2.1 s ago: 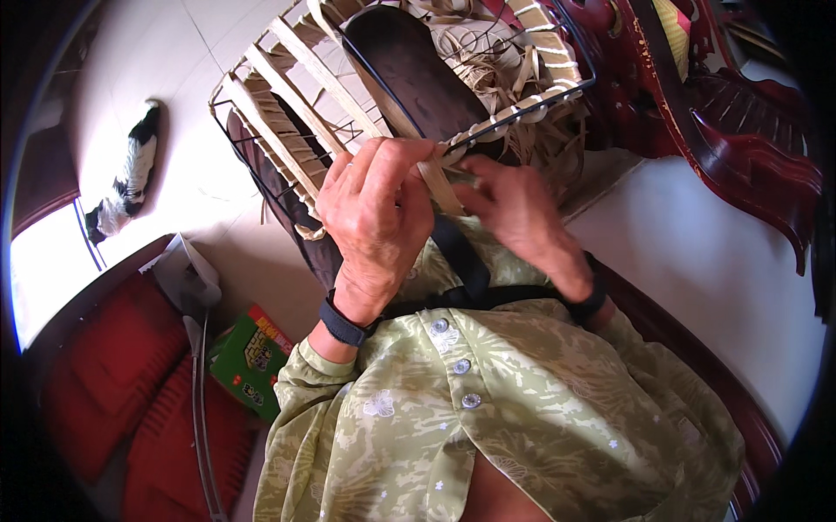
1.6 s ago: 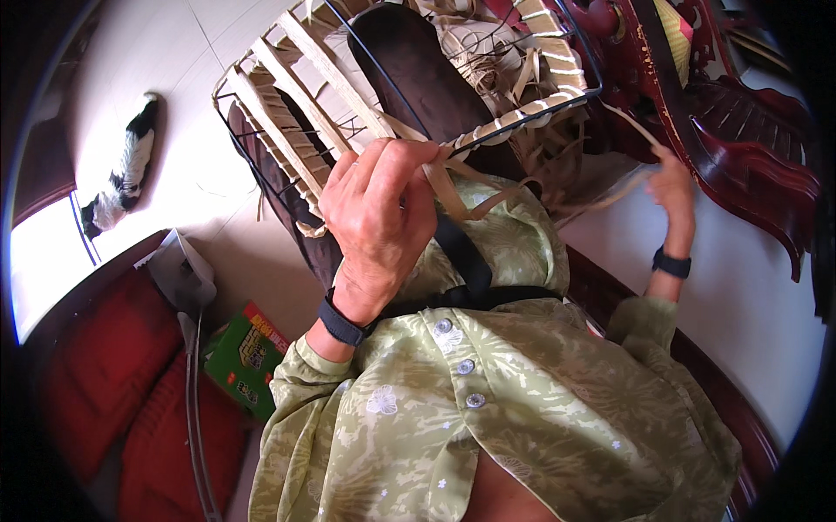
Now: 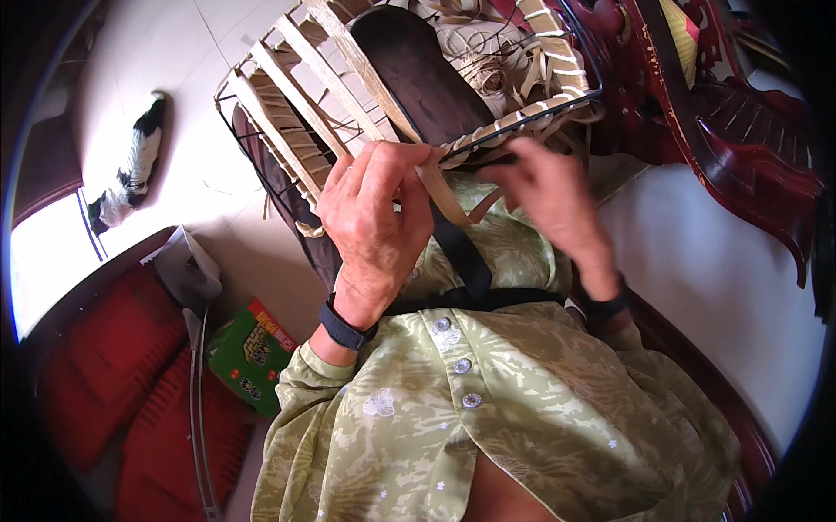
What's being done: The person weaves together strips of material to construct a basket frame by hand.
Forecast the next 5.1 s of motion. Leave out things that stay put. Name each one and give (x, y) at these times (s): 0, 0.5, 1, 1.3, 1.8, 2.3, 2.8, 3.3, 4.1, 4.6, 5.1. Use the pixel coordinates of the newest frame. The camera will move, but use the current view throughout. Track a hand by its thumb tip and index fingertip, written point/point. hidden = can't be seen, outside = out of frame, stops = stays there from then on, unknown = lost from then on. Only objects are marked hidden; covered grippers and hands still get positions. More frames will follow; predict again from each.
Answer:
wire basket frame wrapped with tan strips: (401, 81) (399, 74) (391, 79) (403, 76) (400, 76) (391, 79) (401, 113) (388, 123) (393, 116) (391, 123) (403, 125)
long tan weaving strip: (464, 215) (549, 172) (479, 220) (548, 152) (485, 184) (488, 140) (464, 125) (386, 105) (395, 104) (400, 117) (408, 120)
left hand: (404, 166)/(424, 157) (413, 171)/(432, 156) (405, 169)/(424, 158) (412, 166)/(430, 153) (422, 154)/(428, 147) (458, 170)/(441, 158) (458, 210)/(436, 208) (461, 243)/(441, 247) (346, 58)/(342, 29) (352, 52)/(358, 27) (352, 52)/(357, 33)
right hand: (506, 162)/(508, 153) (721, 157)/(718, 154) (535, 165)/(525, 162) (693, 161)/(692, 170) (462, 201)/(485, 137) (519, 129)/(528, 116) (485, 34)/(484, 23) (330, 9)/(352, 7) (358, 9)/(379, 16) (347, 19)/(381, 18) (355, 18)/(364, 7)

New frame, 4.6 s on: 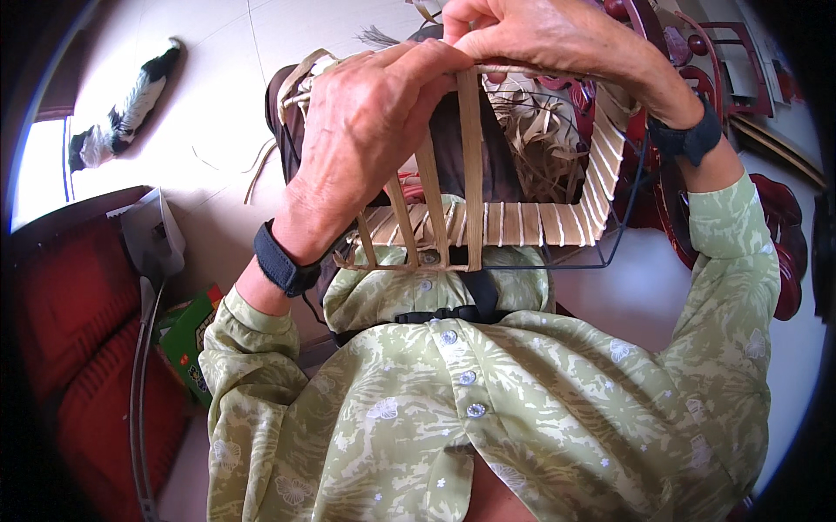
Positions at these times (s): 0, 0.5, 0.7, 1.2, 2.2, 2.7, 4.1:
wire basket frame wrapped with tan strips: (460, 159) (464, 163) (467, 162) (480, 160) (484, 160) (480, 158) (471, 167)
long tan weaving strip: (470, 157) (469, 159) (471, 158) (465, 167) (461, 176) (481, 147) (456, 198)
left hand: (445, 80)/(462, 61) (441, 79)/(452, 64) (442, 80)/(444, 64) (441, 80)/(438, 75) (450, 113)/(453, 89) (446, 80)/(451, 61) (475, 241)/(458, 245)
right hand: (460, 50)/(478, 58) (456, 49)/(460, 39) (456, 40)/(459, 27) (506, 158)/(500, 108) (472, 167)/(437, 140) (508, 221)/(499, 210) (509, 316)/(501, 311)

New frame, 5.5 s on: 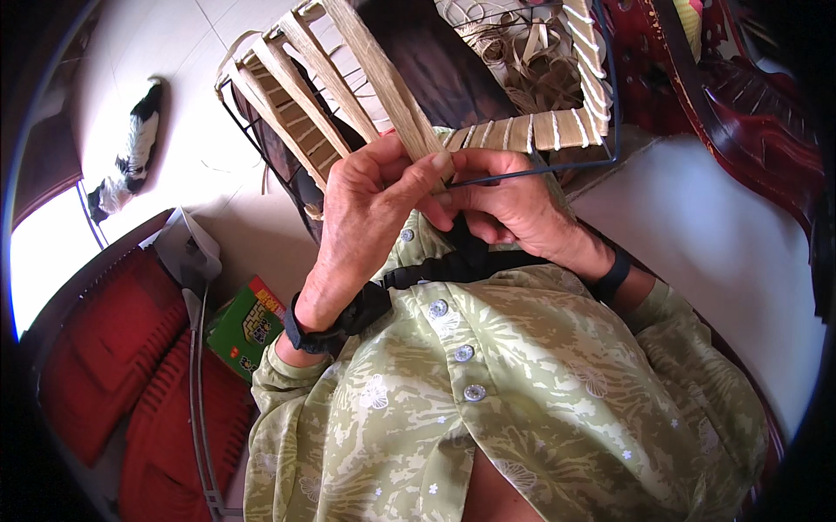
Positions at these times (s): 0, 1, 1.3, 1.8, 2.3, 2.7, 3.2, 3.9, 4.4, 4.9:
wire basket frame wrapped with tan strips: (421, 85) (422, 88) (418, 88) (418, 90) (416, 86) (416, 81) (415, 76) (410, 83) (404, 84) (392, 42)
long tan weaving strip: (425, 144) (431, 164) (430, 162) (432, 165) (431, 162) (437, 157) (442, 153) (437, 171) (446, 197) (439, 189)
left hand: (440, 157)/(447, 163) (435, 198)/(442, 175) (433, 198)/(434, 176) (429, 198)/(427, 181) (435, 190)/(433, 175) (428, 183)/(416, 171) (428, 188)/(426, 170) (425, 192)/(414, 175) (416, 184)/(419, 175) (400, 174)/(419, 144)
right hand: (445, 199)/(426, 173) (446, 199)/(430, 179) (444, 205)/(435, 185) (458, 205)/(453, 189) (459, 197)/(439, 189) (458, 184)/(449, 180) (458, 171)/(453, 173) (450, 195)/(458, 195) (455, 226)/(466, 218) (436, 252)/(465, 260)

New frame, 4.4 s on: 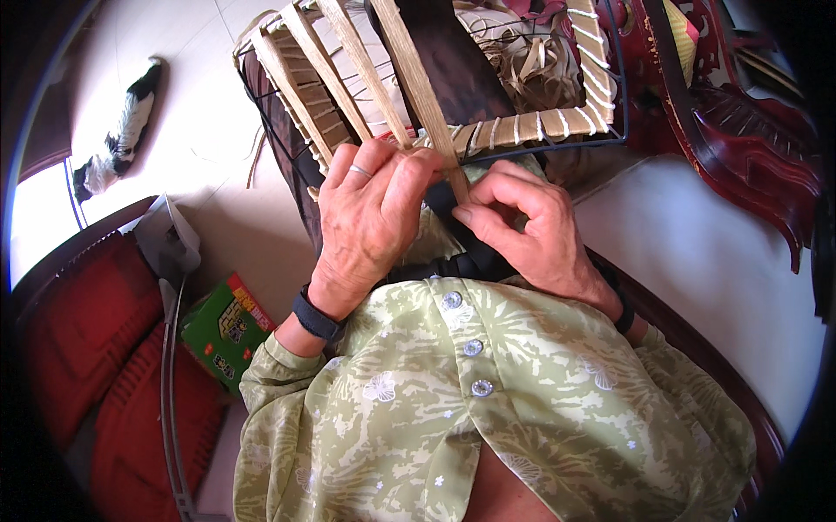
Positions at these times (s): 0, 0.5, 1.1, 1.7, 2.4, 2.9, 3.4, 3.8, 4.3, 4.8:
wire basket frame wrapped with tan strips: (428, 72) (421, 32) (424, 34) outside outside outside outside outside (415, 2) (409, 1)
long tan weaving strip: (457, 185) (455, 173) (547, 225) (526, 98) (488, 148) (498, 163) (526, 188) (458, 144) (521, 115) (520, 116)
left hand: (427, 171)/(434, 160) (412, 160)/(436, 130) (435, 158)/(460, 131) (408, 29)/(410, 7) (422, 50)/(437, 25) (424, 62)/(439, 39) (408, 61)/(428, 34) (402, 74)/(430, 41) (403, 79)/(429, 46) (407, 74)/(427, 46)
right hand: (464, 215)/(474, 208) (453, 230)/(479, 242) (626, 377)/(578, 374) (623, 209)/(592, 208) (499, 121)/(499, 123) (556, 116)/(561, 100) (682, 156)/(680, 153) (448, 127)/(443, 127) (638, 116)/(636, 106) (702, 119)/(693, 114)

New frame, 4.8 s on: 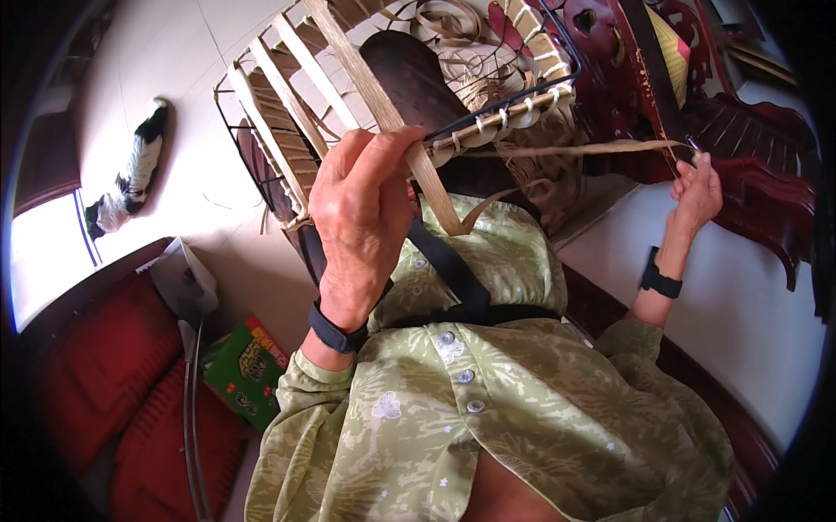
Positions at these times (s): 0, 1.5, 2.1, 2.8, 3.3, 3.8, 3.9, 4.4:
wire basket frame wrapped with tan strips: (395, 85) (387, 80) (392, 78) (392, 83) (393, 89) (393, 99) (397, 97) (403, 100)
long tan weaving strip: (509, 176) (476, 164) (505, 148) (505, 165) (437, 177) (447, 190) (445, 201) (421, 167)
left hand: (400, 158)/(415, 134) (387, 153)/(405, 128) (392, 151)/(413, 124) (393, 157)/(414, 128) (407, 162)/(414, 129) (426, 182)/(415, 168) stops
right hand: (691, 146)/(682, 141) (658, 127)/(671, 119) (666, 137)/(667, 129) (620, 139)/(628, 133) (427, 231)/(449, 193) (452, 217)/(481, 211) (459, 234)/(488, 222) (387, 126)/(421, 142)

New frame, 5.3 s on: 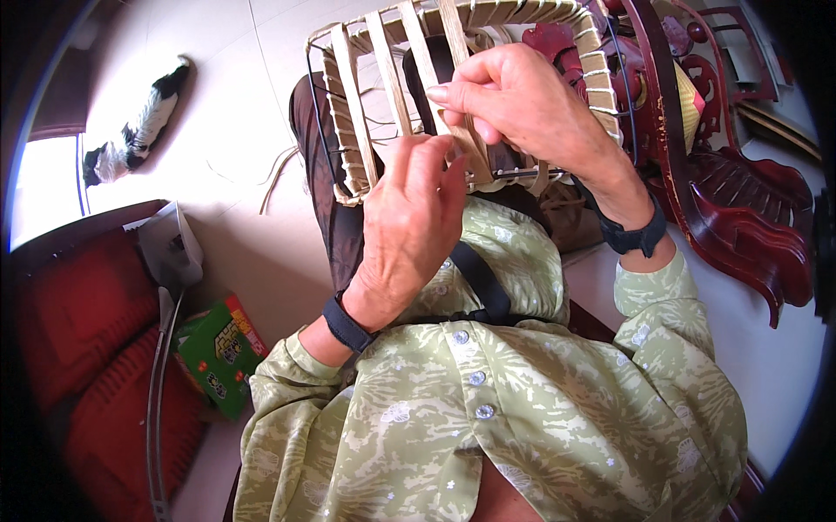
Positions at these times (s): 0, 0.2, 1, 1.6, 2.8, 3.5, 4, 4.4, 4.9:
wire basket frame wrapped with tan strips: (464, 98) (467, 92) (471, 98) (471, 98) (478, 97) (475, 96) (480, 102) (478, 111) (476, 115)
long tan weaving strip: (470, 146) (469, 145) (472, 163) (468, 173) (472, 168) (473, 163) (495, 177) (508, 184) (502, 191)
left hand: (450, 166)/(452, 136) (454, 148)/(443, 134) (440, 146)/(440, 143) (430, 146)/(439, 138) (439, 144)/(440, 137) (439, 140)/(436, 127) (451, 194)/(451, 177) (450, 200)/(463, 184) (470, 200)/(461, 187)
right hand: (439, 93)/(467, 128) (438, 92)/(465, 124) (487, 218)/(468, 201) (457, 191)/(430, 193) (459, 191)/(431, 194) (457, 172)/(433, 194) (474, 185)/(447, 195) (494, 198)/(468, 207) (483, 243)/(494, 234)

